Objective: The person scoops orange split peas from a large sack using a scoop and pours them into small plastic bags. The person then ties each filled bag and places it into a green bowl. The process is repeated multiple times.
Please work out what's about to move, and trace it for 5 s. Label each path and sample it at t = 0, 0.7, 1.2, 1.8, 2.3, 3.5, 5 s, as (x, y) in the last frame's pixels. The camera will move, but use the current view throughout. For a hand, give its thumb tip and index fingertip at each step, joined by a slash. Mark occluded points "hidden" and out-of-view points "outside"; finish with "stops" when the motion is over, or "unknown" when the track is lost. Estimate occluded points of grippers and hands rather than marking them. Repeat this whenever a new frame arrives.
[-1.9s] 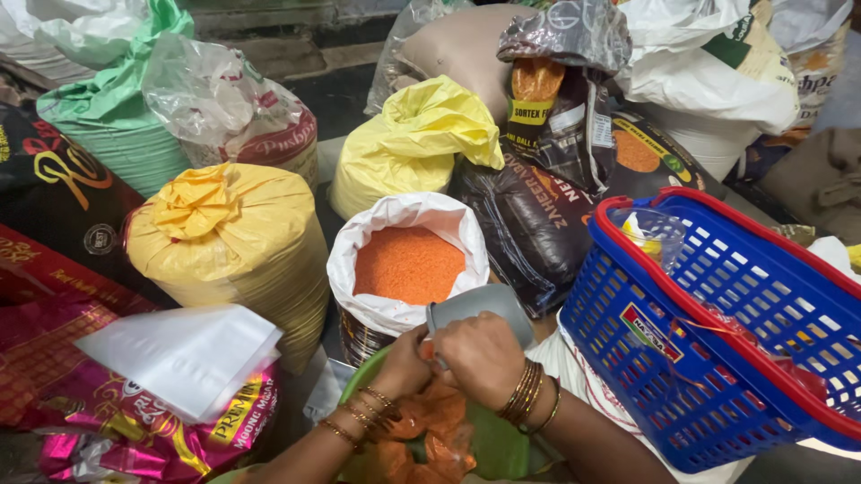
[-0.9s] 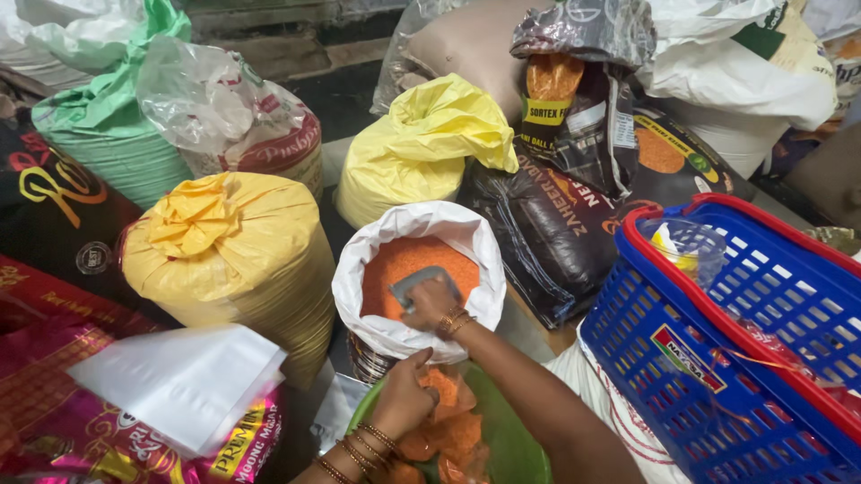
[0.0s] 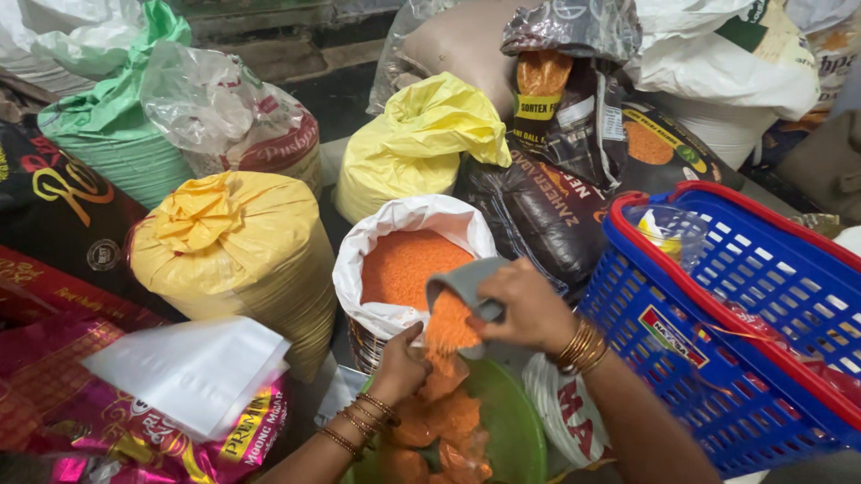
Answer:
grey plastic scoop: (467, 298) (474, 296) (472, 296) (439, 242) (423, 260) stops
small clear plastic bag: (441, 372) (447, 366) (445, 366) (445, 366) (437, 378) (427, 352) (431, 357)
left hand: (427, 367)/(418, 327) (434, 358)/(424, 317) (435, 355)/(425, 313) (428, 352)/(423, 312) (442, 337)/(428, 304) (423, 308)/(426, 284) (428, 322)/(436, 293)
right hand: (472, 324)/(485, 303) (462, 339)/(478, 320) (468, 333)/(480, 316) (471, 262)/(490, 232) (434, 361)/(426, 359) (431, 219)/(432, 224) (462, 266)/(446, 241)

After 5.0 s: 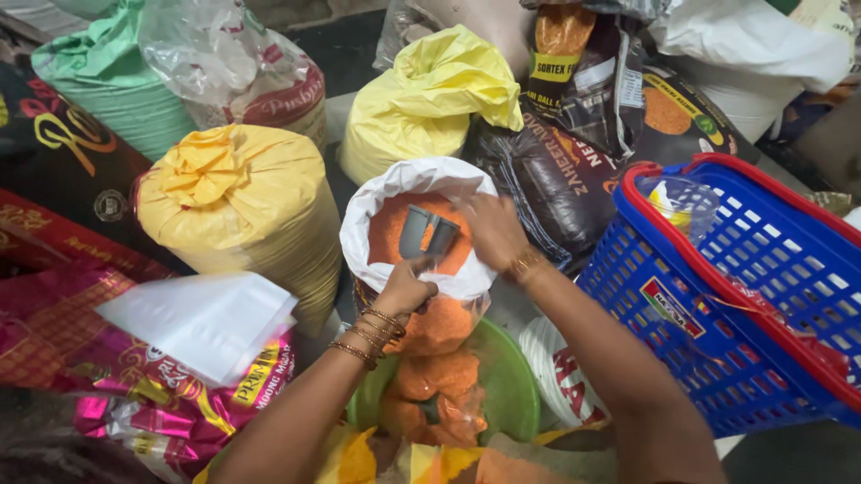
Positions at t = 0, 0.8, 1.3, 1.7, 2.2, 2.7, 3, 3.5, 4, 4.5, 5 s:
small clear plastic bag: (436, 323) (437, 246) (430, 261) (437, 263) (478, 357) (458, 351) stops
left hand: (433, 289)/(441, 260) (409, 232)/(424, 200) (410, 253)/(414, 224) (410, 245)/(418, 208) (447, 327)/(462, 302) (427, 347)/(441, 333) (355, 284)/(358, 273) (350, 384)/(353, 381) (360, 378)/(351, 370) (359, 374)/(342, 357) (373, 357)/(347, 331)
right hand: (468, 232)/(453, 207) (485, 235)/(489, 235) (463, 251)/(469, 251) (485, 253)/(491, 256) (516, 361)/(523, 356) (470, 398)/(469, 397) (457, 389)/(446, 379) (471, 405)/(454, 380) (454, 383)/(446, 371) (461, 397)/(457, 389) (467, 403)/(458, 389)

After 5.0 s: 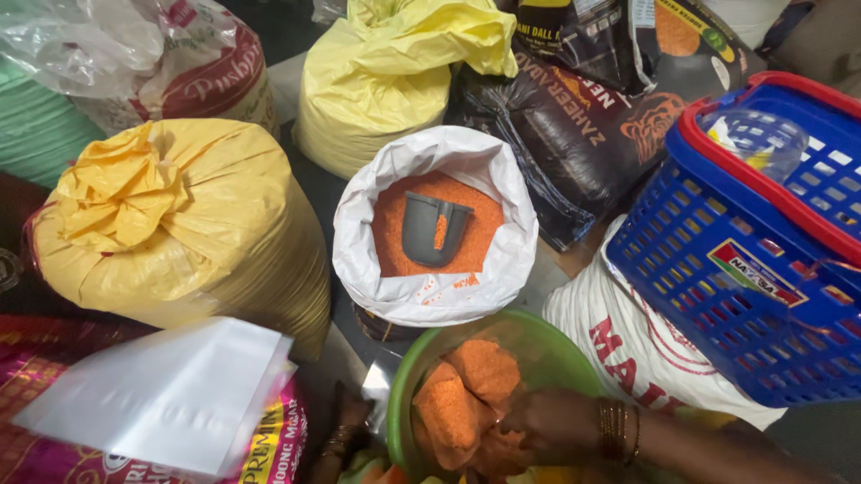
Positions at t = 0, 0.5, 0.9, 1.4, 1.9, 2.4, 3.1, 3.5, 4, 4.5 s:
small clear plastic bag: (381, 387) (381, 387) (379, 385) (377, 399) (530, 449) outside (513, 356) (517, 376) outside outside
left hand: (385, 389)/(348, 363) (387, 398)/(365, 383) (384, 408)/(372, 401) (360, 384)/(357, 380) (454, 374)/(445, 374) (483, 395)/(469, 381) (405, 338)/(409, 336) (398, 346)/(379, 351) (494, 429)/(490, 381) (476, 420)/(486, 387)
right hand: (526, 451)/(510, 433) (524, 450)/(511, 436) (527, 451)/(510, 436) (519, 412)/(506, 398) (516, 370)/(498, 363) (506, 397)/(486, 382) (548, 285)/(539, 270) (557, 316)/(544, 301) (507, 437)/(521, 410) (515, 450)/(498, 415)

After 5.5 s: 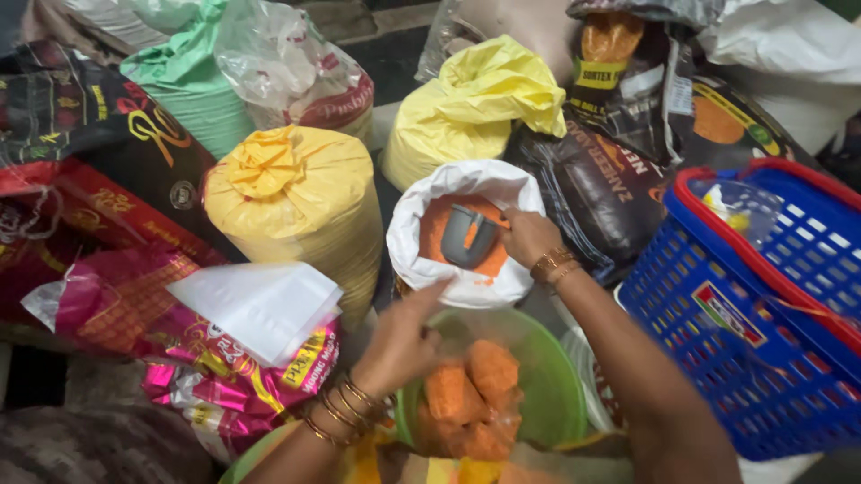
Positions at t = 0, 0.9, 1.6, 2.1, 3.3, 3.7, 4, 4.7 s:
grey plastic scoop: (468, 237) (465, 233) (488, 205) (474, 238) (536, 233) (561, 342) (571, 316) (573, 304)
small clear plastic bag: (464, 343) (500, 347) (494, 348) (501, 353) (475, 365) (480, 368) (487, 371) (482, 359)
left hand: (438, 335)/(448, 277) (477, 347)/(496, 310) (475, 351)/(487, 297) (477, 347)/(493, 297) (479, 316)/(489, 284) (491, 331)/(490, 320) (515, 335)/(508, 308) (478, 335)/(483, 316)
right hand: (499, 230)/(503, 219) (451, 251)/(437, 240) (474, 248)/(483, 246) (451, 256)/(461, 257) (577, 223)/(573, 241) (544, 326)/(558, 315) (515, 347)/(525, 334) (521, 342)/(527, 339)

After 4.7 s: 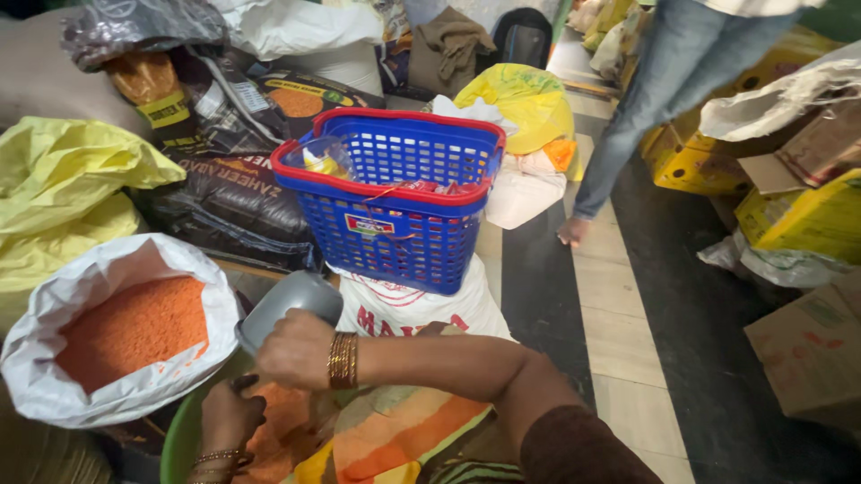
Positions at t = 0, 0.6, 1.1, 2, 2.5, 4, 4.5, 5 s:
grey plastic scoop: (289, 312) (282, 317) (265, 314) (190, 305) (173, 325) (160, 339) stops
small clear plastic bag: (280, 414) (283, 411) (275, 401) (275, 408) (267, 408) (297, 426) (294, 428) (273, 395)
left hand: (258, 399)/(253, 378) (248, 414)/(245, 382) (250, 411)/(227, 371) (260, 440)/(243, 396) (252, 427)/(233, 388) (261, 406)/(236, 368) (261, 401)/(238, 373) (258, 406)/(236, 378)
right hand: (280, 376)/(282, 369) (280, 363)/(286, 350) (275, 345)/(283, 320) (181, 345)/(184, 339) (195, 306)/(202, 302) (285, 403)/(269, 417) (277, 414)/(274, 410) (170, 283)/(154, 274)

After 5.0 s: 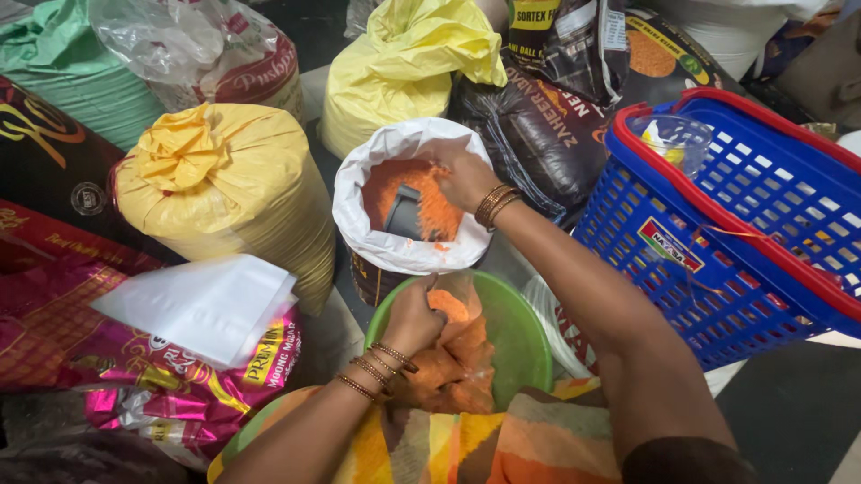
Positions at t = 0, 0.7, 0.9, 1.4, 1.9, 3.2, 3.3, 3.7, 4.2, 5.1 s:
small clear plastic bag: (455, 309) (459, 313) (480, 307) (489, 347) (492, 381) stops
small clear plastic bag: hidden hidden hidden hidden (220, 300) (439, 331) (442, 322) (453, 326) (478, 314) (466, 324)
left hand: (440, 310)/(435, 276) (443, 322)/(444, 279) (448, 324)/(460, 272) (480, 394)/(482, 373) (325, 282)/(321, 283) (416, 314)/(410, 304) (409, 301)/(408, 291) (438, 337)/(415, 336) (479, 306)/(453, 317) (446, 279)/(447, 278)
right hand: (437, 173)/(430, 159) (500, 317)/(500, 315) (532, 321)/(535, 315) (533, 342)/(525, 341) (504, 344)/(497, 331) (456, 317)/(444, 304) (468, 298)/(460, 298) (486, 282)/(485, 269) (490, 279)/(490, 275) (488, 306)/(483, 289)

